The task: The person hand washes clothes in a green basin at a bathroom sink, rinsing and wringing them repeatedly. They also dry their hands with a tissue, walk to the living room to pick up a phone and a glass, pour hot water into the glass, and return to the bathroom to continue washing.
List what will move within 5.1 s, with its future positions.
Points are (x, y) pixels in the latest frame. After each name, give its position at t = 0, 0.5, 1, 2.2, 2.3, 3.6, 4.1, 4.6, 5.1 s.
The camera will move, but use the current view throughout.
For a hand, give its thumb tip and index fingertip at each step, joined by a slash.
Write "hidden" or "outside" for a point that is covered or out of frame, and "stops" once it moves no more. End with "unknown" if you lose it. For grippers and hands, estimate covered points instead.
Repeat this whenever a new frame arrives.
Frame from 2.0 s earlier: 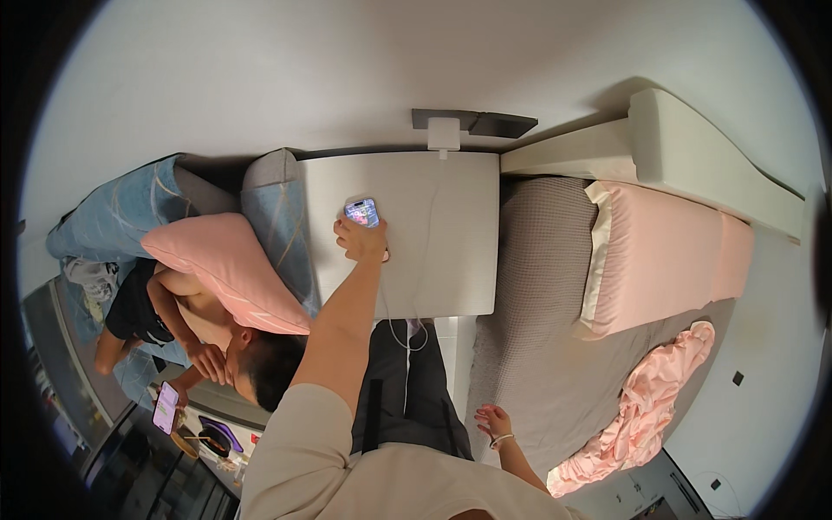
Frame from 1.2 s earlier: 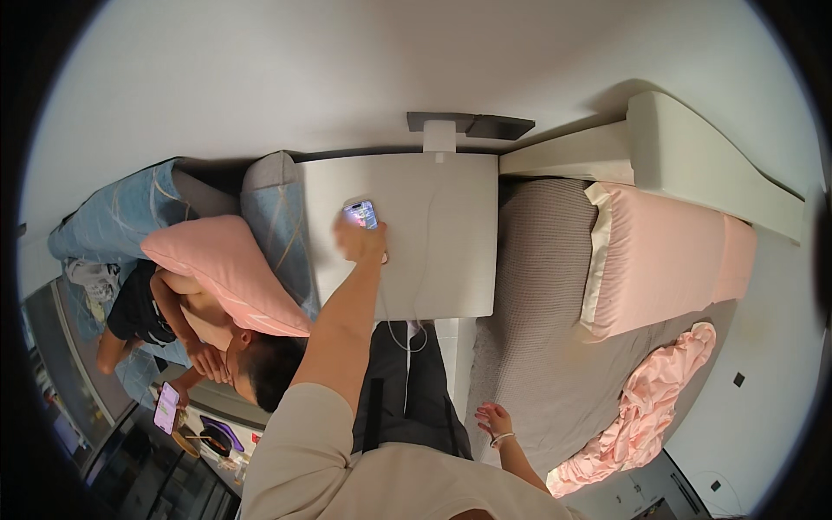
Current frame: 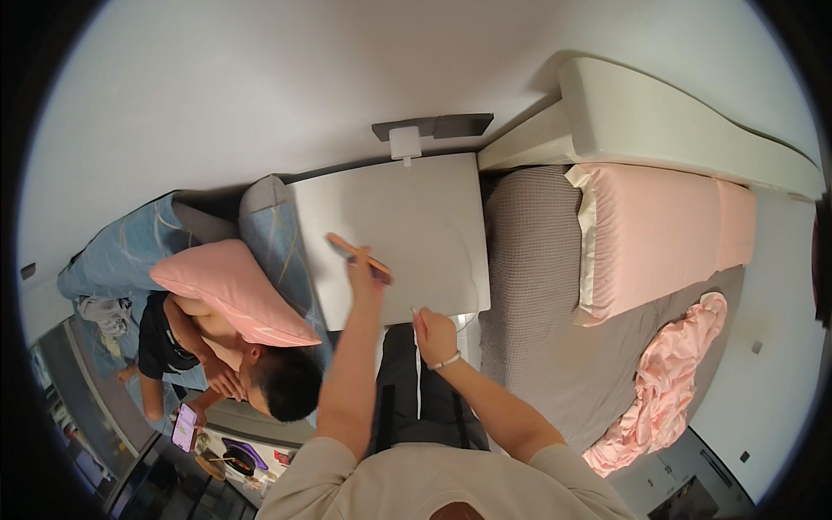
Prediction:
smartphone in pink case: (359, 259) (356, 259) (350, 269) (382, 262) (383, 265) hidden (352, 296) (352, 296) hidden
white charger with cable: (406, 143) (406, 143) (409, 207) (395, 228) (395, 228) hidden hidden hidden hidden
left hand: (369, 250)/(365, 252) (382, 271)/(335, 250) (380, 280)/(333, 264) (411, 295)/(389, 268) (415, 302)/(398, 275) (509, 488)/(511, 484) outside outside outside
right hand: (418, 313)/(425, 321) (433, 198)/(443, 183) (412, 200)/(410, 205) (505, 383)/(506, 379) (502, 389)/(503, 386) (408, 505)/(407, 500) (389, 500)/(393, 498) (357, 518)/(355, 514) outside/(276, 517)

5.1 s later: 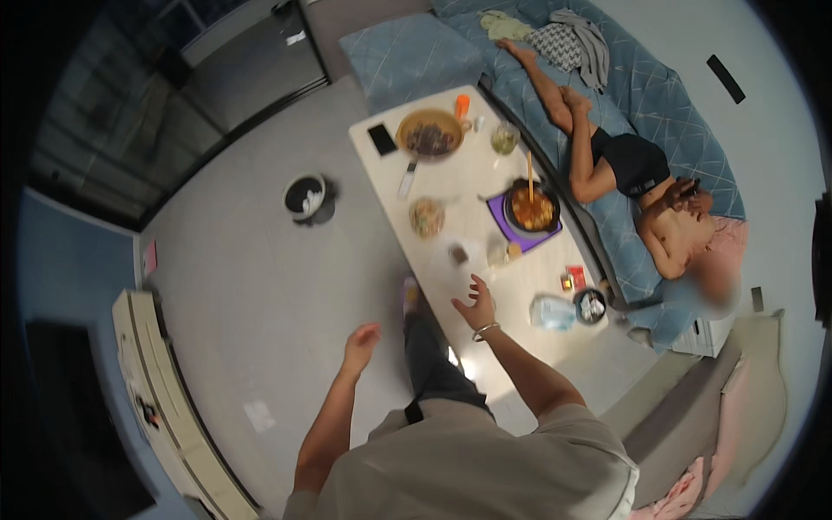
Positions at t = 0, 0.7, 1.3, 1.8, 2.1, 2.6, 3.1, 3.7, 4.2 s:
glass mug with tea leaves: (504, 138) (507, 137) (491, 149) (292, 145) (188, 172) (162, 124) (184, 49) (191, 24) (162, 47)
left hand: (377, 338)/(379, 332) (419, 176)/(422, 175) (382, 201)/(385, 199) (275, 157)/(273, 151) (186, 176)/(188, 184) (158, 135)/(160, 141) (175, 59)/(175, 62) (185, 31)/(187, 32) (159, 53)/(162, 53)
right hand: (453, 304)/(473, 278) (493, 141)/(518, 126) (486, 156)/(497, 135) (301, 155)/(281, 135) (189, 172)/(172, 161) (159, 125)/(155, 109) (183, 53)/(190, 36) (192, 23)/(193, 19) (171, 37)/(170, 40)

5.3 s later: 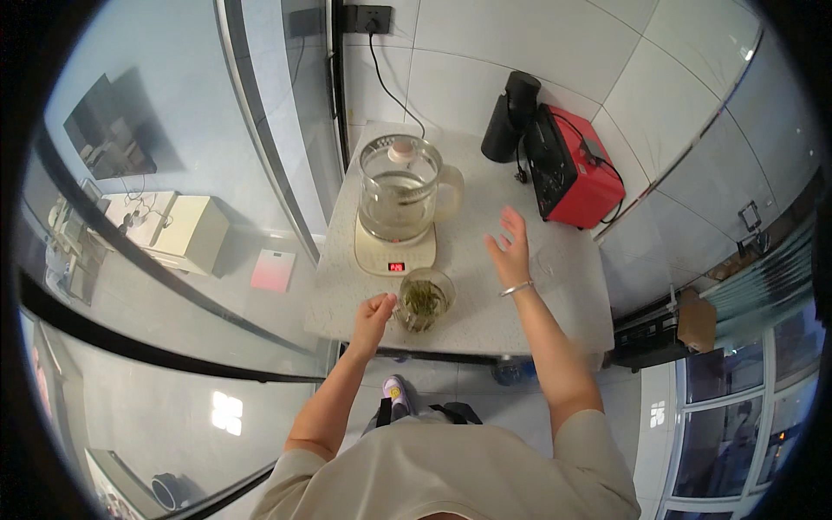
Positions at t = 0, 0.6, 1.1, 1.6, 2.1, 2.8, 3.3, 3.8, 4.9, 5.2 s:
glass kettle with cream handle: (399, 190) (398, 191) (453, 175) (481, 236) (468, 249) (455, 241) (454, 245) (456, 247) (472, 231) (445, 195)
left hand: (392, 296)/(383, 317) (378, 290)/(381, 301) (382, 200)/(394, 161) (413, 266)/(454, 227) (397, 297)/(433, 266) (388, 298)/(420, 268) (389, 304)/(421, 273) (396, 306)/(420, 276) (364, 272)/(361, 256) (381, 289)/(380, 298)
right hand: (485, 239)/(503, 212) (444, 185)/(449, 185) (503, 165)/(508, 159) (524, 203)/(532, 198) (507, 198)/(512, 190) (492, 189)/(492, 177) (487, 195)/(490, 183) (486, 198)/(488, 184) (515, 207)/(521, 201) (491, 187)/(496, 178)

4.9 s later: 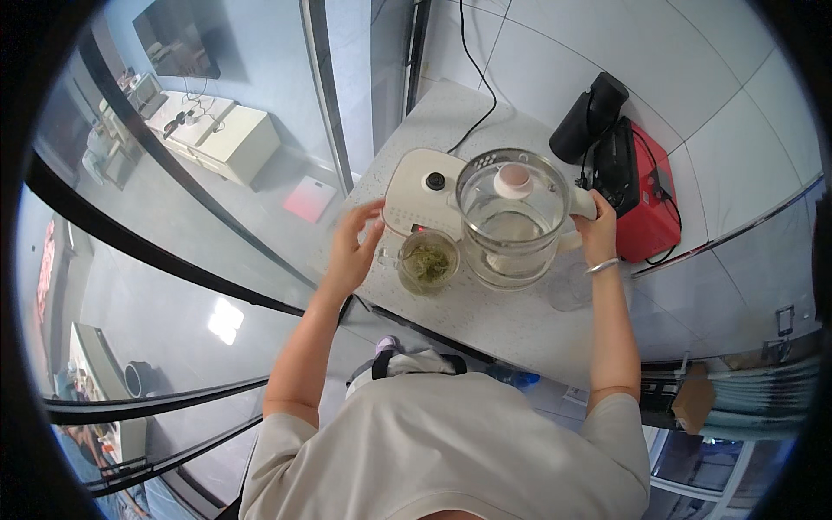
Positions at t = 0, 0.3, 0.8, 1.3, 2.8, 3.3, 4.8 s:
glass mug with tea leaves: (426, 261) (426, 261) (431, 261) (432, 261) (385, 503) outside hidden
glass kettle with cream handle: (512, 218) (496, 172) (440, 155) (453, 159) (451, 150) (451, 150) hidden
left hand: (383, 224)/(386, 206) (399, 248)/(395, 256) (400, 247)/(389, 267) (403, 248)/(391, 268) (347, 486)/(365, 491) outside unknown
right hand: (566, 209)/(574, 205) (548, 179)/(556, 172) (491, 162)/(499, 167) (500, 173)/(508, 177) (422, 495)/(362, 447) outside unknown

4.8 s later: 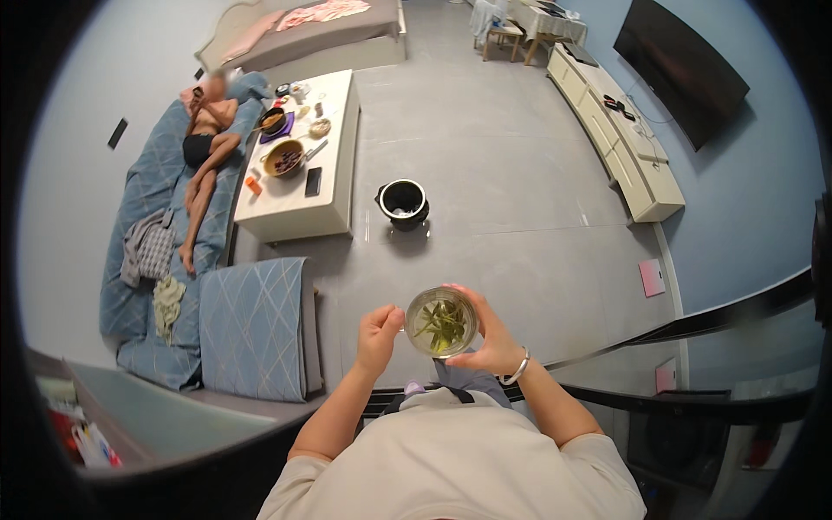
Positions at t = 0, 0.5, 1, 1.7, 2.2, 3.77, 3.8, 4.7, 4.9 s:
glass mug with tea leaves: (442, 321) (468, 50) outside outside outside (289, 41) (288, 43) (284, 76) (281, 71)
left hand: (400, 309)/(397, 331) (437, 127)/(434, 142) (456, 44)/(451, 51) (436, 7)/(437, 13) (377, 14)/(379, 18) (312, 63)/(304, 68) (313, 63)/(306, 69) (316, 66)/(315, 72) (314, 66)/(315, 71)
right hand: (447, 364)/(454, 286) (472, 148)/(474, 107) (476, 50)/(479, 35) (457, 8)/outside (398, 10)/outside (314, 58)/(300, 60) (314, 61)/(299, 62) (307, 97)/(294, 97) (307, 93)/(293, 91)

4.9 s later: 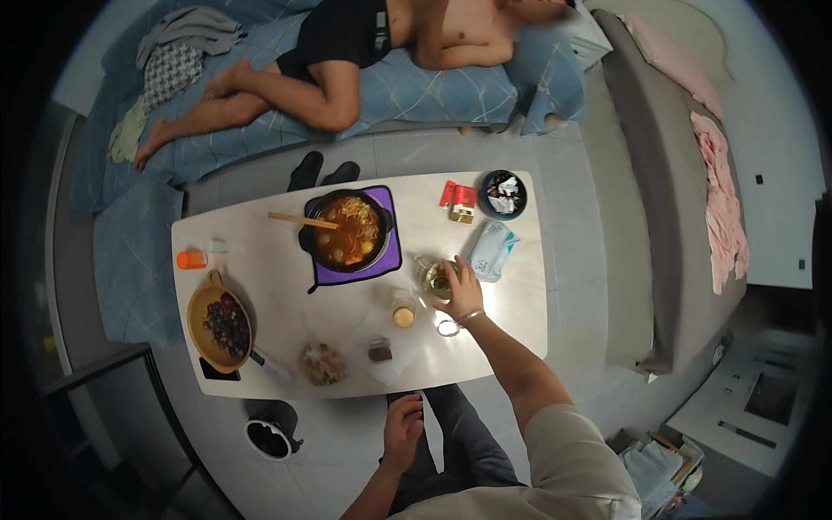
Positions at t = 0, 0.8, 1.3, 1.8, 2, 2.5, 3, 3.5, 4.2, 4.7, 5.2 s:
glass mug with tea leaves: (439, 278) (619, 398) hidden hidden hidden hidden hidden hidden hidden hidden hidden
left hand: (420, 419)/(420, 404) (623, 449)/(624, 443) (691, 427)/(688, 426) (717, 412)/(716, 412) (723, 407)/(721, 407) (741, 378)/(739, 378) (756, 357)/(755, 357) (768, 312)/(767, 312) (776, 274)/(776, 274) (779, 248)/(778, 247) (778, 224)/(777, 224)
right hand: (438, 305)/(446, 263) (573, 456)/(586, 449) (666, 433)/(669, 432) (704, 424)/(705, 424) (713, 420)/(713, 420) (738, 394)/(739, 394) (754, 369)/(754, 368) (769, 326)/(769, 325) (777, 283)/(777, 282) (779, 255)/(779, 254) (780, 227)/(778, 225)

